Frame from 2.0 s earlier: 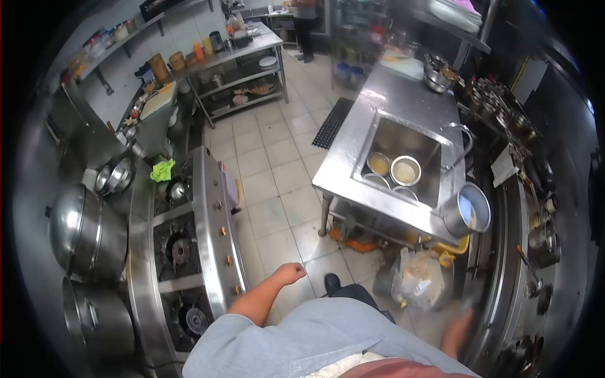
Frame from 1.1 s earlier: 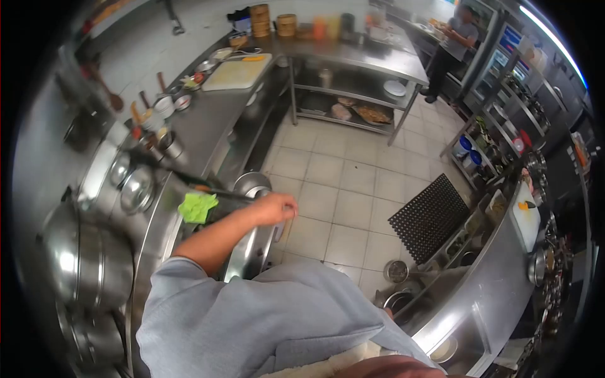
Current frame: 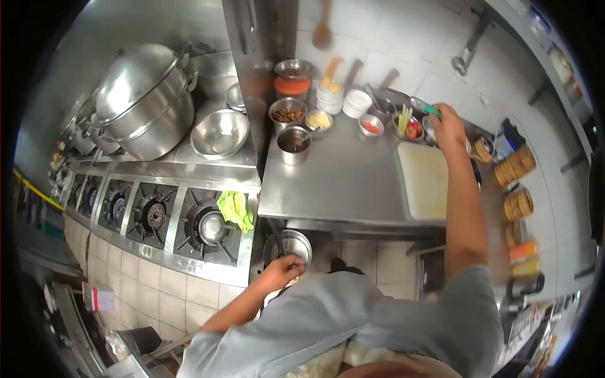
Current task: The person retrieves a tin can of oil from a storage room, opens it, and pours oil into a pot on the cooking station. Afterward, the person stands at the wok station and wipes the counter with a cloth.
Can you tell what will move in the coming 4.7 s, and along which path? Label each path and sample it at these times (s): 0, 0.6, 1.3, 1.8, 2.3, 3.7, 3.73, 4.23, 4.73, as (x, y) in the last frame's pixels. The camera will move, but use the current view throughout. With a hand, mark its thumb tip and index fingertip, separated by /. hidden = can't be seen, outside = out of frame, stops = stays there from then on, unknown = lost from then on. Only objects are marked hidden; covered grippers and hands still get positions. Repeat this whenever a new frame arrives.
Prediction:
green-handled kitchen knife: (416, 103) (370, 66) (292, 220) hidden hidden hidden hidden hidden hidden
left hand: (302, 269)/(303, 266) (315, 327)/(313, 331) (271, 355)/(270, 354) outside unknown
right hand: (435, 115)/(437, 108) (378, 48)/(379, 40) (213, 337)/(211, 339) (173, 308)/(174, 307) (80, 311)/(83, 312) (40, 244)/(40, 244) (40, 243)/(40, 244) (41, 212)/(42, 211) (37, 207)/(37, 207)

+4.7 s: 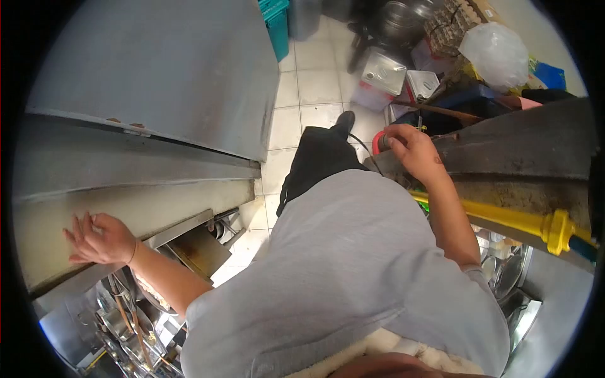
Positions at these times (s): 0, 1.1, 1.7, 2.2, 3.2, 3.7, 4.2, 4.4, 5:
large square soya oil tin: (259, 287) (259, 287) (259, 287) (259, 287) (264, 286) (263, 286) (263, 286) (264, 293) (259, 338)

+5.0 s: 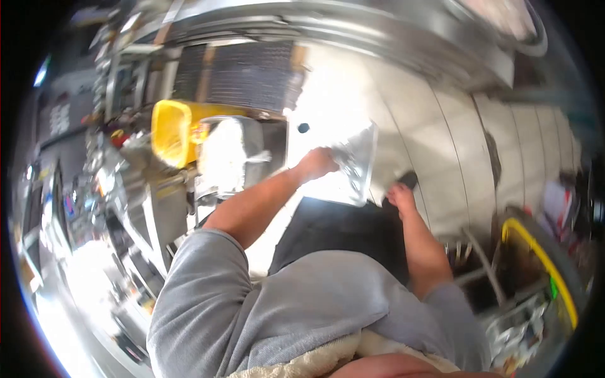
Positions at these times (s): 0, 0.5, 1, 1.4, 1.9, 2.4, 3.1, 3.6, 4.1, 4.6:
large square soya oil tin: (331, 159) (200, 169) (106, 109) (101, 36) outside outside stops
left hand: (338, 169)/(332, 162) (144, 197)/(148, 192) (58, 122)/(63, 127) unknown
right hand: (392, 185)/(388, 187) (298, 165)/(294, 174) (184, 83)/(188, 95) (168, 14)/(179, 16) outside outside outside outside outside outside

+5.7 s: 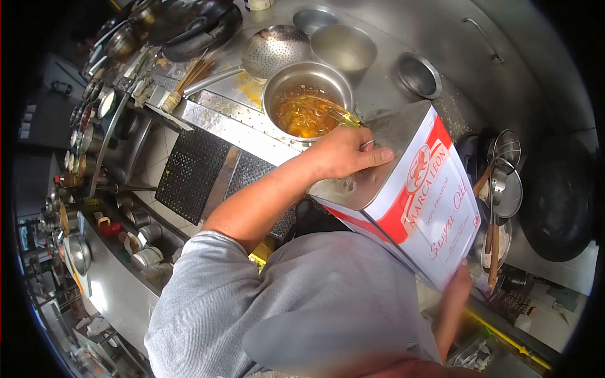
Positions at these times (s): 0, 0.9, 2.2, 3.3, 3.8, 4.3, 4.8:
large square soya oil tin: (408, 191) (414, 195) (409, 191) (397, 185) (402, 187) (408, 228) (373, 315)
left hand: (389, 156)/(359, 155) (381, 155)/(354, 154) (370, 151)/(345, 153) (385, 151)/(354, 148) (450, 205)/(410, 182) (476, 310)/(452, 306) (433, 352)/(416, 359)
right hand: (464, 260)/(452, 261) (467, 269)/(453, 268) (465, 266)/(451, 263) (451, 257)/(439, 254) (432, 254)/(419, 249) (429, 263)/(422, 262) (407, 304)/(399, 303)

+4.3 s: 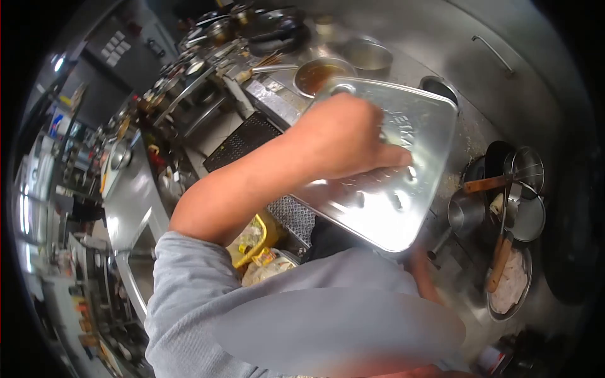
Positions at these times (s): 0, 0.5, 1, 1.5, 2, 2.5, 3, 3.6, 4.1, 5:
large square soya oil tin: (376, 165) (319, 264) (371, 328) (408, 328) (436, 317) stops
left hand: (401, 159)/(361, 145) (368, 318)/(339, 315) (404, 363)/(395, 356) (429, 352)/(428, 345) (449, 335)/(449, 330) (440, 363)/(440, 358) (380, 355)/(376, 347) (304, 341)/(299, 337) (295, 286)/(290, 284) (231, 136)/(229, 138)
right hand: (409, 240)/(404, 245) (380, 305)/(372, 305) (385, 337)/(382, 337) outside outside outside outside (407, 335)/(409, 332) (387, 274)/(385, 270) (281, 124)/(285, 125)

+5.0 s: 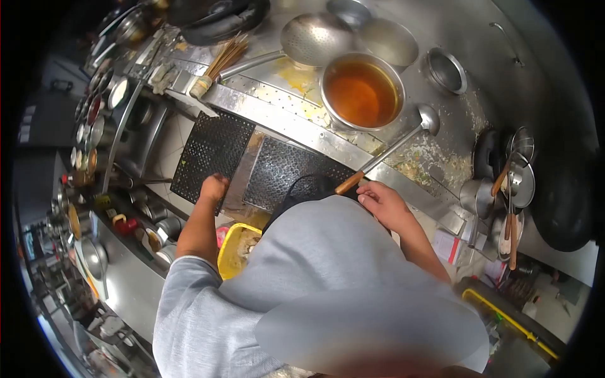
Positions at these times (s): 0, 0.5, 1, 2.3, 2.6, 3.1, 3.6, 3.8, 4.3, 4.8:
bamboo wok brush: (217, 68) (217, 68) (217, 68) (217, 68) (217, 68) (217, 68) (220, 61) (219, 62) (207, 52) (214, 58)
left hand: (227, 182)/(224, 182) (202, 189)/(198, 191) (144, 151)/(147, 150) (38, 131)/(47, 108) (45, 122)/(51, 102) (78, 98)/(88, 87) (96, 85)/(105, 75) (103, 80)/(113, 71) (124, 70)/(135, 66) (122, 68)/(133, 62)
right hand: (360, 198)/(359, 193) (259, 127)/(259, 126) (134, 128)/(138, 126) (101, 85)/(105, 82) (101, 86)/(105, 83) (111, 82)/(115, 81) (184, 78)/(199, 66) (187, 75)/(200, 61) (164, 69)/(167, 63) (180, 75)/(185, 70)

